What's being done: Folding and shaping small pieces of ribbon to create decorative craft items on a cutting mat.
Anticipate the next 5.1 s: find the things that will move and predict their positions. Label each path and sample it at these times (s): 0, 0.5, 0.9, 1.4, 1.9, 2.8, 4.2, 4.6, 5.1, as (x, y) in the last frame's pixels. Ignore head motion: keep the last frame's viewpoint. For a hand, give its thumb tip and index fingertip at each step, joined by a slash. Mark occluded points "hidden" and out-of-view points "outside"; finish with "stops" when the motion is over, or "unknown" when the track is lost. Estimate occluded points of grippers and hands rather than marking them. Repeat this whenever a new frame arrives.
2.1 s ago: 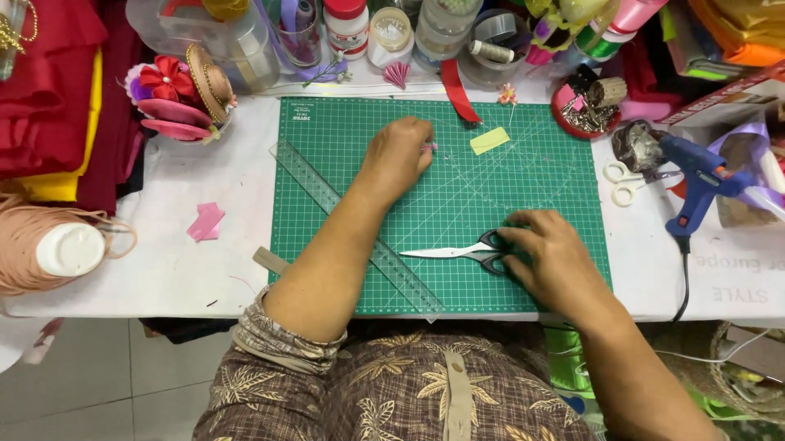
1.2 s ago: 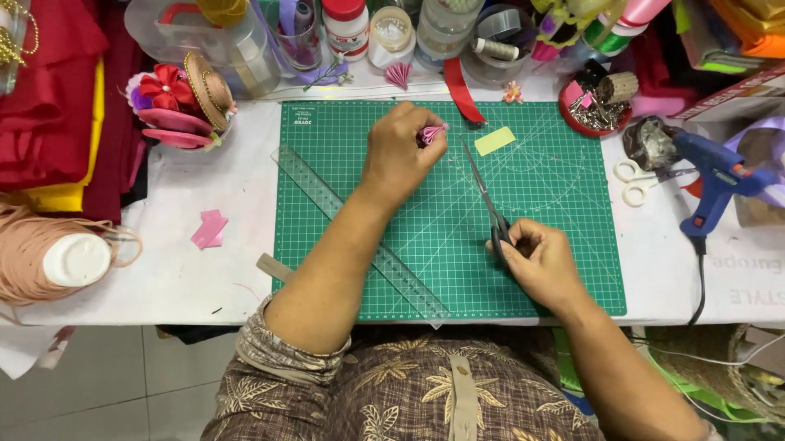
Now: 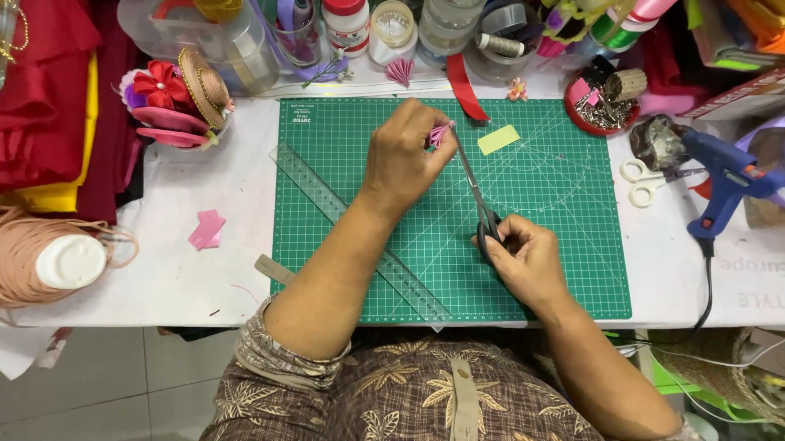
black-handled scissors: (478, 200) (478, 198) (477, 198) (489, 226) stops
pleated pink ribbon flower: (438, 135) (439, 138) (437, 136) (409, 131) (380, 127) stops
sewing needle with thread: hidden hidden hidden hidden hidden (479, 128) (460, 126) stops
left hand: (444, 128)/(445, 127) (444, 130)/(445, 129) (441, 131)/(441, 129) (387, 133)/(384, 112) (365, 66)/(366, 56) (471, 123)/(482, 132) (453, 119)/(456, 123) (461, 126)/(461, 128) (468, 130)/(468, 132)
right hand: (473, 236)/(488, 247) (474, 235)/(488, 246) (483, 236)/(495, 246) (521, 228)/(520, 211) (408, 132)/(411, 128) (478, 121)/(474, 134) (468, 128)/(466, 121) (469, 127)/(470, 133) (472, 127)/(472, 130)

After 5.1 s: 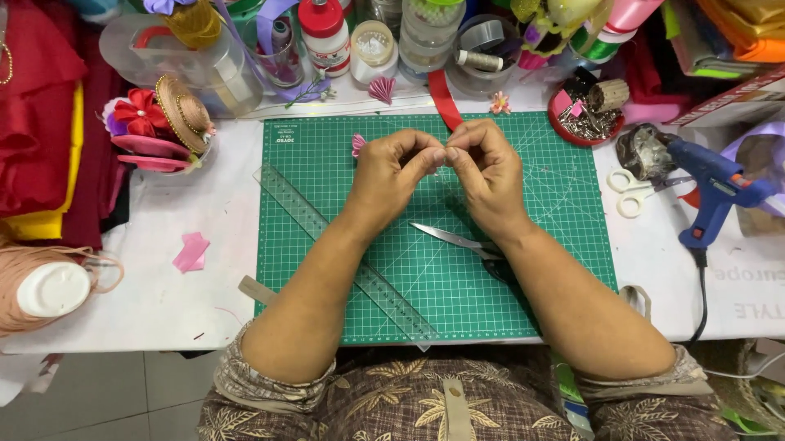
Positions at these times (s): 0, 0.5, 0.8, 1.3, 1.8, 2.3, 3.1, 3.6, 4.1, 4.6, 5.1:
pleated pink ribbon flower: (358, 146) (358, 146) (358, 146) (358, 146) (358, 146) hidden hidden (361, 147) (436, 151) (454, 139) (460, 137)
sewing needle with thread: (444, 148) (456, 149) (454, 147) (456, 148) (447, 154) (467, 137) hidden hidden hidden hidden hidden
left hand: (446, 149)/(447, 151) (453, 150)/(455, 154) (454, 150)/(456, 153) (456, 157)/(460, 140) (443, 149)/(448, 149) (398, 128)/(398, 135) (389, 139)/(386, 123) (376, 161)/(363, 126) (448, 163)/(442, 131) (449, 153)/(443, 124) (451, 153)/(451, 139)
right hand: (451, 146)/(452, 148) (460, 145)/(462, 142) (463, 143)/(456, 140) (454, 147)/(446, 153) (449, 153)/(447, 153) (474, 133)/(474, 141) (515, 101)/(524, 111) (457, 151)/(451, 148) (449, 150)/(445, 136) (457, 143)/(459, 120) (466, 135)/(463, 122)

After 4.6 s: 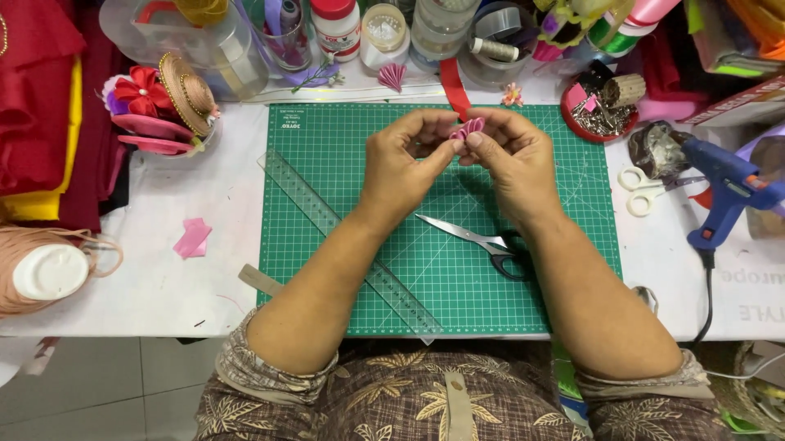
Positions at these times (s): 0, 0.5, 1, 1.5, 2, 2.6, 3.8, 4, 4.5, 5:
pleated pink ribbon flower: (467, 130) (474, 128) (472, 127) (469, 139) (468, 138) (458, 134) (463, 125) (463, 123) (460, 125) (448, 120)
sewing needle with thread: hidden hidden hidden hidden hidden hidden (471, 134) (468, 134) (465, 135) (541, 112)
left hand: (462, 144)/(457, 113) (465, 144)/(466, 129) (465, 140)/(465, 119) (467, 157)/(467, 114) (456, 132)/(452, 117) (453, 124)/(453, 127) (458, 144)/(456, 135) (457, 139)/(456, 132) (460, 136)/(455, 128) (443, 128)/(434, 128)
right hand: (470, 134)/(472, 110) (479, 126)/(476, 113) (474, 130)/(480, 119) (483, 124)/(482, 126) (480, 132)/(473, 130) (472, 134)/(472, 120) (472, 131)/(470, 122) (472, 131)/(469, 122) (474, 132)/(467, 127) (539, 111)/(537, 102)

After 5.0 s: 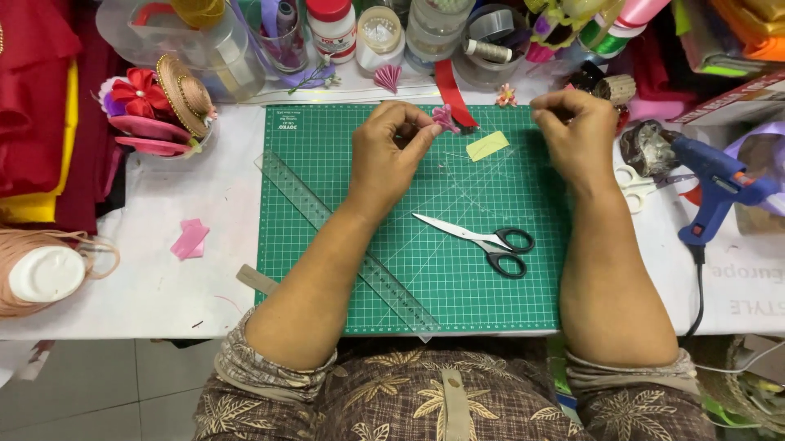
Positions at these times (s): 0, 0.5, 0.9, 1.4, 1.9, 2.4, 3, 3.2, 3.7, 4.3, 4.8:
pleated pink ribbon flower: (444, 119) (439, 120) (446, 121) (451, 117) (457, 121) stops
sewing needle with thread: (535, 111) (514, 119) (495, 125) (469, 134) (459, 137) stops
left hand: (439, 127)/(430, 127) (431, 124)/(426, 125) (442, 125)/(433, 120) (448, 126)/(440, 121) (455, 131)/(451, 128) (453, 130)/(449, 129) (453, 132)/(452, 133) (454, 132)/(454, 132) (449, 130)/(452, 125) (450, 125)/(451, 120) (455, 129)/(452, 126)
right hand: (533, 111)/(531, 102) (464, 153)/(466, 150) (459, 153)/(466, 156) (474, 145)/(473, 133) (467, 144)/(460, 135) (467, 146)/(459, 134) (467, 148)/(461, 136) (466, 148)/(460, 136) (468, 142)/(461, 131) stops

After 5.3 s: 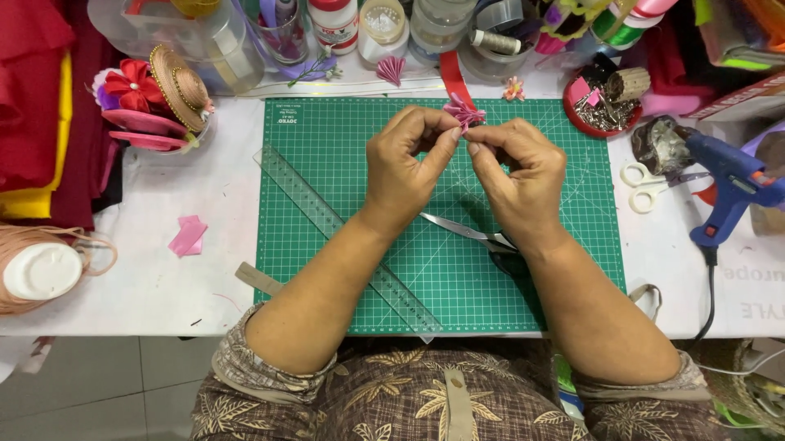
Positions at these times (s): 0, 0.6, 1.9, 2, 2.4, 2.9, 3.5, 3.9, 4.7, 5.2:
left hand: (455, 128)/(456, 126) (456, 129)/(458, 129) (458, 132)/(463, 129) (453, 127)/(458, 121) (457, 127)/(454, 119) (457, 127)/(456, 127) (456, 129)/(456, 130) (456, 130)/(456, 132) (447, 119)/(448, 108) (455, 124)/(460, 115)

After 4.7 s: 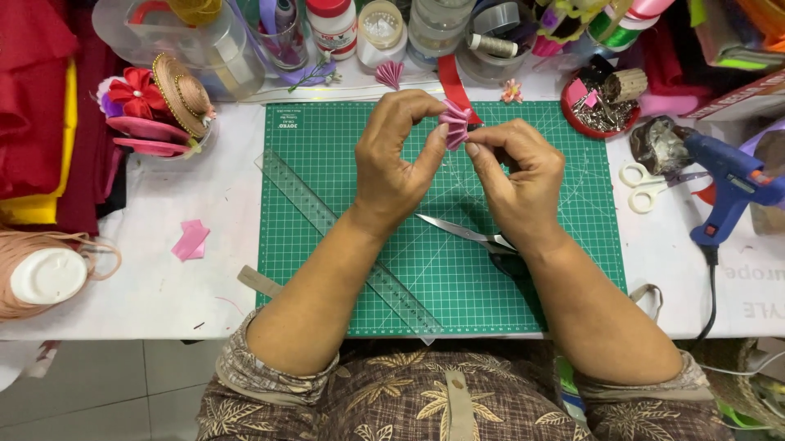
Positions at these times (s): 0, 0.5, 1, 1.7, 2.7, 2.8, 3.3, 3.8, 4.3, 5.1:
left hand: (444, 122)/(445, 111) (452, 127)/(456, 118) (451, 125)/(458, 125) (453, 127)/(458, 128) stops

